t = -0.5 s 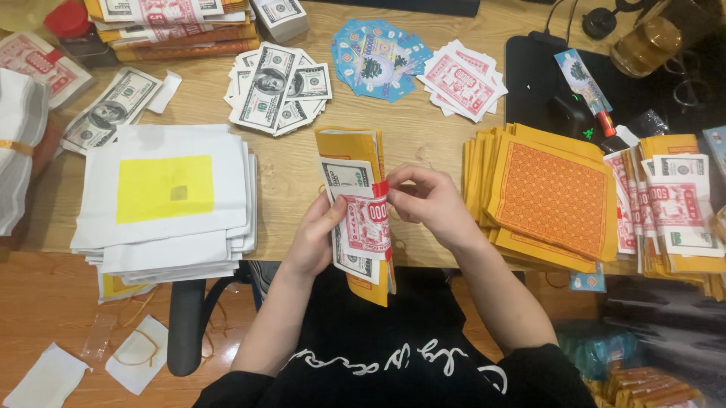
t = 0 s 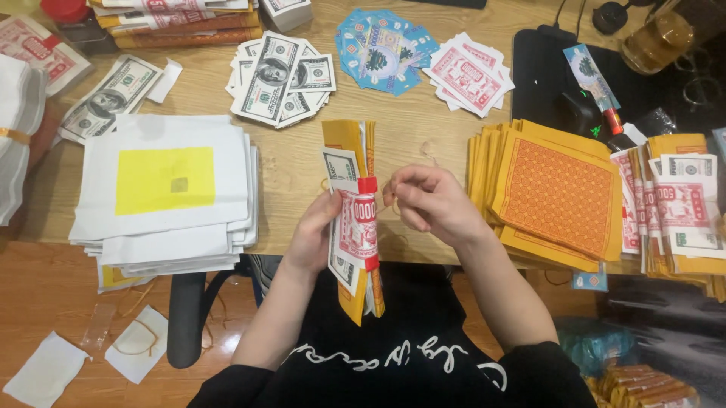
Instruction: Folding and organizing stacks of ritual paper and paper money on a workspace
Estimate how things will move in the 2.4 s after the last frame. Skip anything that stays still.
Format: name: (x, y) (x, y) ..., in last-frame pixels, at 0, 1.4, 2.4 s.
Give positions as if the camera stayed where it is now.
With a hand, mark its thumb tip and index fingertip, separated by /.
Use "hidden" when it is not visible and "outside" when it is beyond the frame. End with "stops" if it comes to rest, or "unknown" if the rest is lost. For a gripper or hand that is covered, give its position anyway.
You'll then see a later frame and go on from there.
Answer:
folded yellow ritual paper bundle with paper money: (355, 220) (387, 150) (462, 165)
left hand: (341, 192)/(360, 185) (406, 183)/(388, 175) (372, 181)/(366, 138)
right hand: (397, 186)/(394, 188) (399, 165)/(402, 164) (472, 166)/(485, 151)

